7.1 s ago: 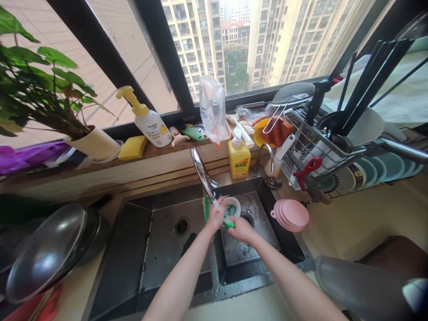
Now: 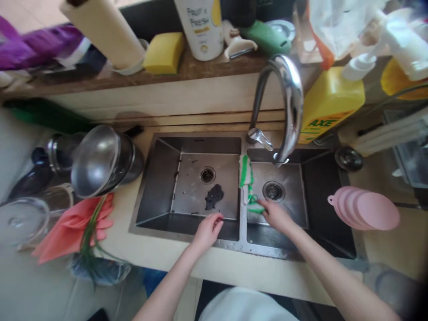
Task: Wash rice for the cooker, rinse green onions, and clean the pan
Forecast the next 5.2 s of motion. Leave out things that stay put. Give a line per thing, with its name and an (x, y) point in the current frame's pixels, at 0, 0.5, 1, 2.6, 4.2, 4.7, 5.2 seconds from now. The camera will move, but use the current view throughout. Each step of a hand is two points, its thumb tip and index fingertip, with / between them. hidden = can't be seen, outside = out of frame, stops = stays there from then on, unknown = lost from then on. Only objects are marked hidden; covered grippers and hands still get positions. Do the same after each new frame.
dark scrubbing cloth: (214, 196) (214, 193) hidden hidden (204, 205) (210, 190) (219, 171)
green and white dishcloth: (255, 206) (266, 218) stops
chrome gooseneck faucet: (290, 94) (290, 94) (238, 104) (225, 117) (235, 110) stops
left hand: (220, 221)/(223, 219) (211, 199)/(210, 194) unknown
right hand: (265, 211)/(255, 202) (274, 222)/(270, 218) (233, 165)/(230, 135) unknown

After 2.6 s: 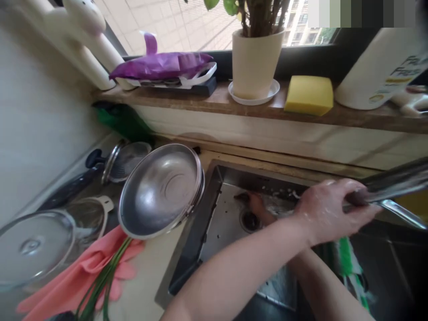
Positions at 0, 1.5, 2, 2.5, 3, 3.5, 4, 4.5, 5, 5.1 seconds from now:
dark scrubbing cloth: hidden (250, 271) (273, 255) (301, 235) (290, 241) (267, 222) (227, 215) (226, 223) (245, 280) (258, 282)
chrome gooseneck faucet: (391, 184) (361, 202) stops
left hand: (372, 209)/(369, 198) (292, 216)/(294, 217) (310, 212)/(310, 218) (314, 208)/(315, 211) (262, 247)/(266, 247) (202, 280)/(208, 269) (201, 282)/(209, 274) stops

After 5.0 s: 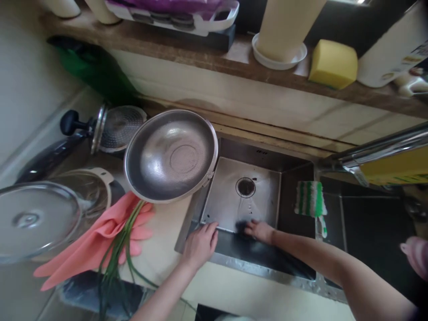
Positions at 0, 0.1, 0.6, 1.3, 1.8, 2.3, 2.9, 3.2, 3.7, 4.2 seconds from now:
dark scrubbing cloth: (243, 228) (253, 229) (263, 179) (269, 190) (248, 173) (206, 214) (210, 197) (237, 207) (261, 206) (251, 177)
right hand: (251, 226)/(246, 226) (256, 227)/(251, 227) (264, 183)/(261, 175) (265, 194)/(269, 188) (252, 175)/(248, 169) (212, 214)/(206, 214) (216, 202)/(209, 199) (245, 211)/(235, 209) (261, 207)/(257, 198) (259, 181)/(254, 175)

